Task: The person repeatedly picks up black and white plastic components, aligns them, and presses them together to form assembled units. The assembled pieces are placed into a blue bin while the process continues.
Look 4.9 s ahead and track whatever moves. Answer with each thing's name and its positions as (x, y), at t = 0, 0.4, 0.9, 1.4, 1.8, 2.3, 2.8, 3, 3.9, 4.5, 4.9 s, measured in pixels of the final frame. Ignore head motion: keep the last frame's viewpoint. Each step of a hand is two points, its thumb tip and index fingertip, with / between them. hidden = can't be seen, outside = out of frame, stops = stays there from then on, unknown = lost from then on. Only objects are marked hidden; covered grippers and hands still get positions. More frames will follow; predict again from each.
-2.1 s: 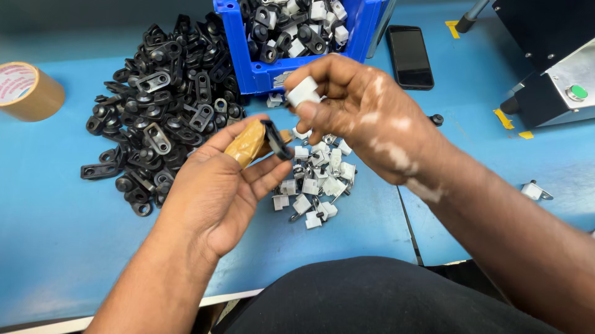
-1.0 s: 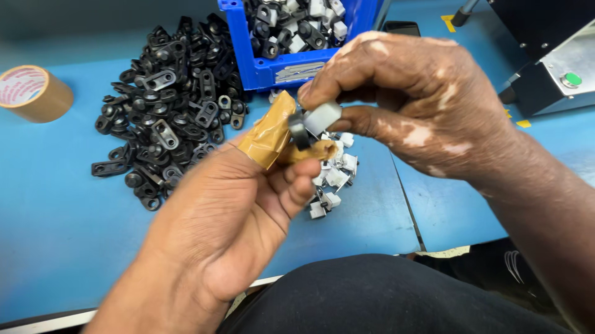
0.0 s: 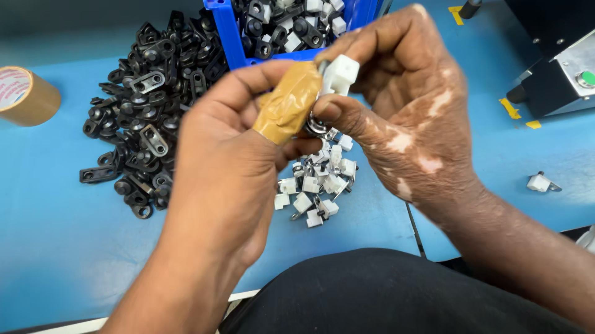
black oblong plastic link: (317, 109) (309, 87) (318, 68) (328, 60) (349, 49) (391, 22) (280, 39) (256, 42) (256, 42) (218, 147) (246, 143)
white plastic block with metal tab: (339, 76) (357, 54) (382, 40) (366, 51) (375, 59) (385, 65) (336, 171) (258, 38) (258, 38) hidden hidden
black oblong plastic link: hidden hidden hidden hidden hidden hidden hidden hidden (225, 150) (210, 181) (220, 174)
left hand: (302, 99)/(295, 76) (280, 56)/(276, 36) (280, 66)/(292, 29) (320, 22)/outside (333, 50)/outside (352, 71)/(343, 19) (289, 183)/(296, 146) (209, 119)/(200, 91) (212, 174)/(214, 136) (189, 200)/(202, 166) (198, 165)/(219, 164)
right hand: (321, 108)/(355, 59) (318, 72)/(338, 37) (330, 54)/(345, 42) (335, 59)/(351, 36) (367, 81)/(384, 28) (354, 102)/(402, 21) (314, 120)/(318, 75) (320, 56)/(332, 21) (280, 133)/(281, 124) (233, 145)/(229, 132) (263, 137)/(264, 133)

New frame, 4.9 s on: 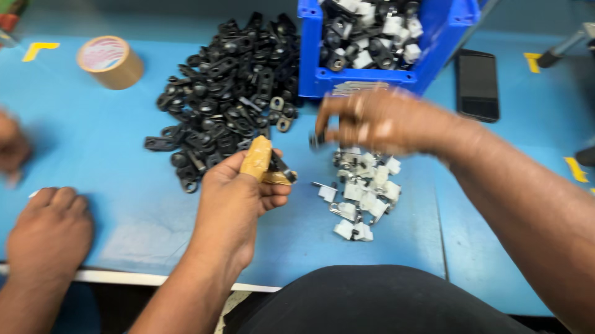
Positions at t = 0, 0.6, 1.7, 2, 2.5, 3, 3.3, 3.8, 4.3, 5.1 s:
black oblong plastic link: (279, 165) (335, 139) (437, 103) (388, 131) (411, 102) (411, 96) (411, 92) (410, 87) (406, 82) hidden
white plastic block with metal tab: hidden (409, 100) (461, 80) (414, 99) (457, 81) (536, 43) (486, 57) (434, 110) (421, 106) hidden
left hand: (262, 153)/(280, 155) (316, 130)/(331, 117) (434, 131)/(439, 56) (382, 108)/(379, 77) (406, 67)/(395, 66) (419, 80)/(402, 37) (420, 68)/(407, 20) (404, 74)/(399, 46) (369, 126)/(380, 79) (292, 147)/(298, 113)
right hand: (324, 138)/(323, 135) (405, 110)/(401, 90) (466, 107)/(463, 74) (400, 132)/(431, 77) (431, 98)/(478, 58) (480, 71)/(474, 73) (458, 90)/(463, 66) (411, 130)/(448, 88) (385, 129)/(420, 86) (339, 129)/(353, 114)

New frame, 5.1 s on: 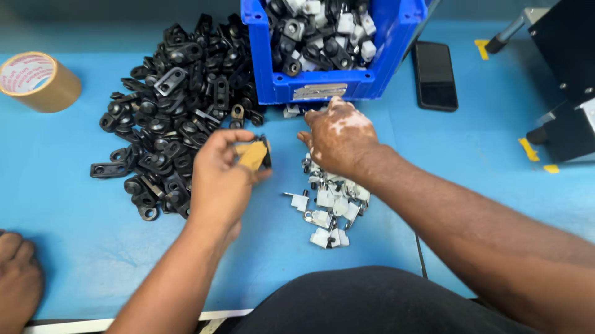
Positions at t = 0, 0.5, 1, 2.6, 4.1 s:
black oblong plastic link: (265, 151) (273, 169) (277, 195) (266, 247) (265, 217)
left hand: (254, 165)/(257, 129) (262, 177)/(271, 144) (294, 183)/(297, 161) (249, 254)/(262, 228) (254, 222)/(259, 199)
right hand: (304, 138)/(317, 121) (315, 140)/(334, 111) (326, 151)/(323, 144) unknown

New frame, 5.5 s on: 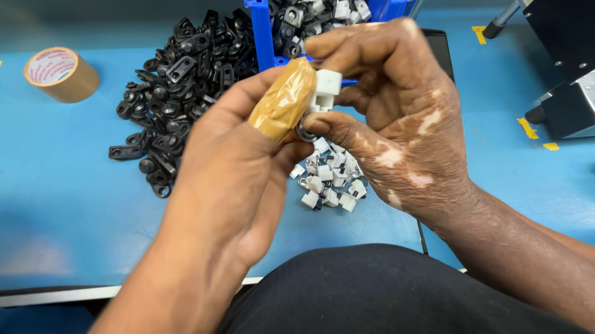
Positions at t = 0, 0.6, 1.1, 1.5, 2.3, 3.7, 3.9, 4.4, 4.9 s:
black oblong plastic link: (305, 125) (321, 63) (306, 54) (289, 24) (305, 35) hidden hidden hidden hidden
white plastic block with metal tab: (324, 90) (352, 40) (348, 23) (352, 20) (305, 77) (327, 171) hidden hidden hidden
black oblong plastic link: hidden hidden hidden hidden hidden hidden hidden (111, 156) (204, 136)
left hand: (294, 97)/(295, 73) (302, 59)/(301, 22) (282, 51)/(278, 28) (266, 49)/(250, 12) (295, 40)/outside (303, 181)/(311, 167) (184, 144)/(185, 125) (108, 171)/(89, 156) (182, 130)/(187, 120)
right hand: (307, 119)/(338, 66) (327, 82)/(362, 37) (324, 62)/(333, 41) (312, 51)/(317, 32) (283, 111)/(327, 51) (327, 182)/(317, 147) (356, 76)/(364, 40) (340, 132)/(348, 119) (350, 76)/(348, 81)

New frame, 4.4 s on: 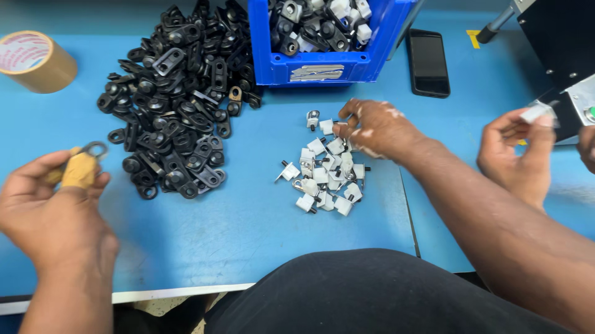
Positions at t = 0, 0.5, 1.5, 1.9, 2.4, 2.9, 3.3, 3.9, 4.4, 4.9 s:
black oblong plastic link: (90, 152) (195, 135) (344, 105) (345, 96) (332, 89) (332, 95) (334, 97) (334, 101) (332, 104) (331, 109)
white plastic block with metal tab: hidden (350, 90) (354, 66) (360, 57) (353, 70) (356, 78) (361, 81) (362, 86) (358, 89) (358, 94)
left hand: (88, 168)/(65, 151) (171, 129)/(176, 117) (308, 99)/(314, 77) (315, 111)/(324, 34) (304, 112)/(317, 48) (304, 127)/(317, 67) (307, 118)/(323, 74) (304, 122)/(322, 81) (305, 118)/(321, 87) (303, 130)/(320, 92)
right hand: (337, 130)/(345, 117) (353, 74)/(349, 78) (353, 82)/(351, 42) (355, 84)/(361, 29) (360, 101)/(370, 45) (358, 108)/(373, 53) (362, 116)/(374, 55) (364, 117)/(375, 60) (358, 119)/(371, 68) (360, 122)/(368, 71)

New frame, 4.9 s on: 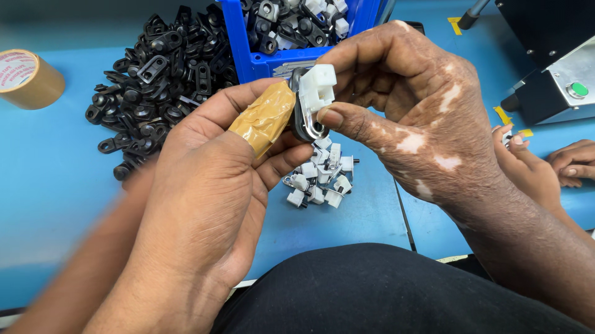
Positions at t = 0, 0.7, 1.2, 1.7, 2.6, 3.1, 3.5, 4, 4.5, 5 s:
black oblong plastic link: (298, 105) (300, 111) (270, 116) (198, 125) (201, 149) (222, 160) (232, 163) (265, 162) (291, 174) (299, 161)
white plastic block with metal tab: (318, 88) (317, 93) (283, 97) (208, 106) (203, 125) (224, 134) (240, 132) (282, 130) (308, 145) (309, 135)
left hand: (272, 127)/(286, 90) (274, 121)/(288, 97) (246, 130)/(261, 105) (172, 136)/(188, 108) (174, 136)/(190, 117) (196, 148)/(202, 122) (213, 160)/(215, 118) (256, 131)/(263, 120) (287, 145)/(294, 135) (282, 174)/(292, 116)
right hand: (322, 114)/(326, 65) (322, 120)/(326, 74) (286, 121)/(290, 78) (219, 134)/(218, 85) (223, 140)/(217, 109) (239, 127)/(229, 119) (243, 157)/(238, 117) (283, 145)/(277, 113) (308, 157)/(302, 131) (314, 152)/(310, 118)

